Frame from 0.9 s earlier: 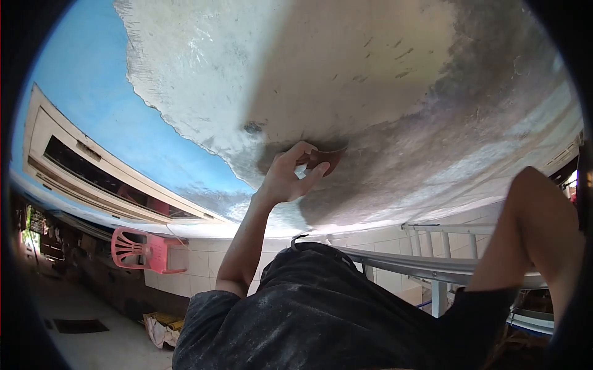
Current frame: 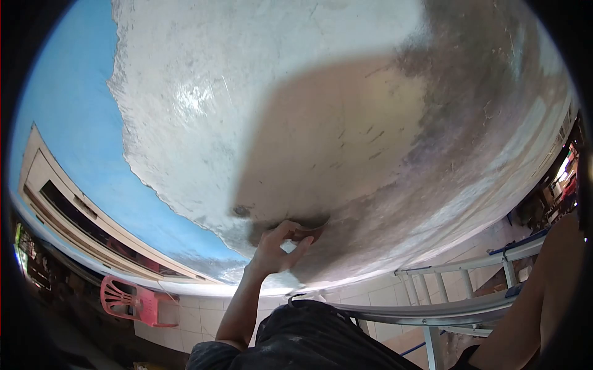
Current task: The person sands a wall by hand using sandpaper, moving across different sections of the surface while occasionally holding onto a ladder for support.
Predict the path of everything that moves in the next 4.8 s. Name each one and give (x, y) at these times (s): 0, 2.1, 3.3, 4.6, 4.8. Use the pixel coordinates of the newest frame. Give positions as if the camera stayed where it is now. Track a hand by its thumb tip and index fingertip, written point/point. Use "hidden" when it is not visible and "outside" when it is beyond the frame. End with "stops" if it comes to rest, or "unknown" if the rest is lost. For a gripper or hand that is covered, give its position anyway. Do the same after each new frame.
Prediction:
sandpaper sheet: (307, 232) hidden outside (387, 18) outside
left hand: (309, 241)/(301, 231) (332, 256)/(335, 215) (416, 16)/outside (391, 48)/(409, 24) (396, 27)/(433, 10)

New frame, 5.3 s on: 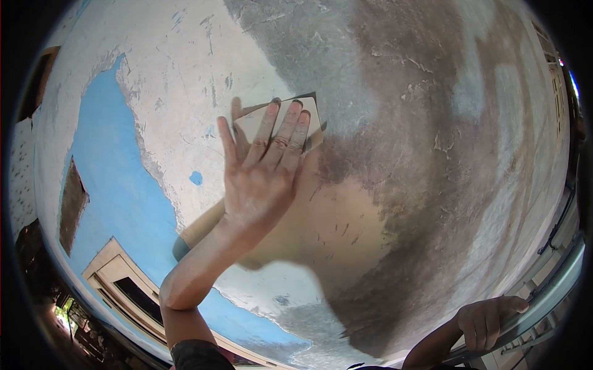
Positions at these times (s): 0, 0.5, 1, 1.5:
sandpaper sheet: (278, 128) (291, 150) (316, 206) (319, 211)
left hand: (299, 155)/(301, 122) (305, 176)/(310, 148) (327, 228)/(339, 204) (326, 235)/(339, 208)

